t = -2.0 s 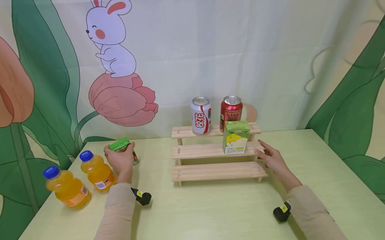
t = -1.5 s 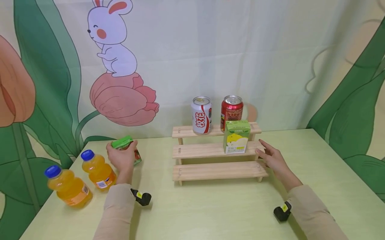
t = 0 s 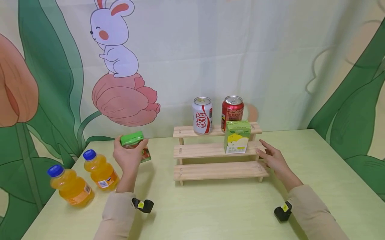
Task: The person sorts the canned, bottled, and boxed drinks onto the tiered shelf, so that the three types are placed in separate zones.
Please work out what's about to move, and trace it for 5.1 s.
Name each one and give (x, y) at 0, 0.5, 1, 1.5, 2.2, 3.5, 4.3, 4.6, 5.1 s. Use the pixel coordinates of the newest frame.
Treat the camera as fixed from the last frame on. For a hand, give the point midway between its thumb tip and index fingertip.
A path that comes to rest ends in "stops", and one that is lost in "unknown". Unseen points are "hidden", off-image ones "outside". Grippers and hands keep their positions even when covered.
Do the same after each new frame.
green and red juice box: (137, 147) (141, 145) (146, 144) (151, 143) (161, 141) (176, 140) (184, 140) (188, 140) (194, 139)
left hand: (139, 135) (143, 133) (148, 132) (153, 132) (163, 130) (178, 128) (185, 128) (189, 129) (195, 128)

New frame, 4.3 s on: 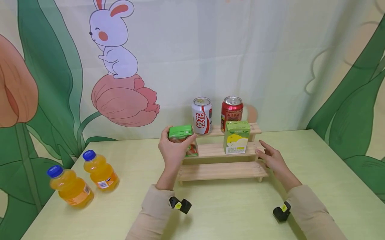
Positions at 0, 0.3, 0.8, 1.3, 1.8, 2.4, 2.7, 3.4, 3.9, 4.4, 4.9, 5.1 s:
green and red juice box: (183, 141) (187, 141) (194, 140) (199, 139) (202, 139) stops
left hand: (185, 129) (189, 129) (195, 128) (201, 128) (203, 127) (204, 126) (201, 127) (201, 128) (196, 130) (194, 135) (192, 140) (189, 141)

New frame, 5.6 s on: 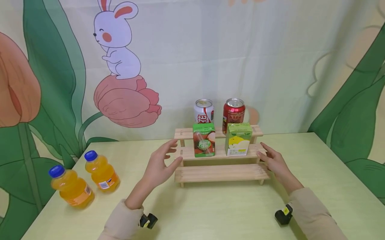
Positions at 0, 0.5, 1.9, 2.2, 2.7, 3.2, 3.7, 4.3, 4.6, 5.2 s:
left hand: (181, 146) (174, 149) (139, 157) (130, 156) (113, 156) (101, 159) (99, 160) (102, 157) stops

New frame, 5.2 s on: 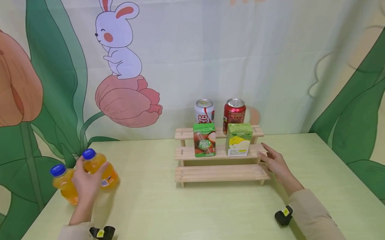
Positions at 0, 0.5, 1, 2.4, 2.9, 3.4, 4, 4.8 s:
orange juice bottle with blue cap: (101, 170) (101, 167) (105, 165) (119, 166) (127, 164) (133, 164) (141, 164) (150, 164)
left hand: (103, 155) (103, 152) (107, 152) (123, 152) (132, 151) (137, 152) (145, 152) (154, 152)

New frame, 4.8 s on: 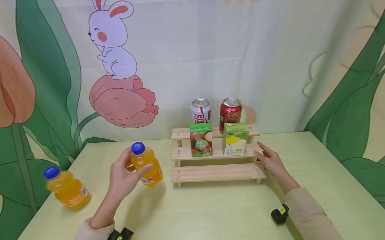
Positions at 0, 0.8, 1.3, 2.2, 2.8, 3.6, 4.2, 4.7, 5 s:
orange juice bottle with blue cap: (146, 165) (161, 163) (168, 162) (181, 161) (191, 160) (203, 161) (212, 161) (220, 160) (223, 159)
left hand: (150, 152) (164, 150) (170, 148) (183, 148) (193, 147) (204, 148) (213, 148) (222, 148) (225, 147)

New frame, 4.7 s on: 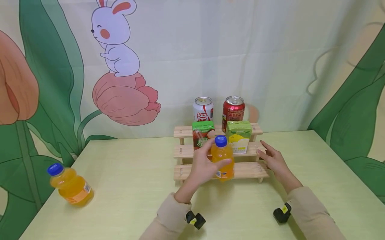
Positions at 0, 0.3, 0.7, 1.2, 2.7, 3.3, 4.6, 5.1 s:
orange juice bottle with blue cap: (223, 159) (226, 158) (231, 156) stops
left hand: (224, 146) (228, 146) (232, 143) (233, 144) (218, 150) (211, 155) (177, 151) (164, 147)

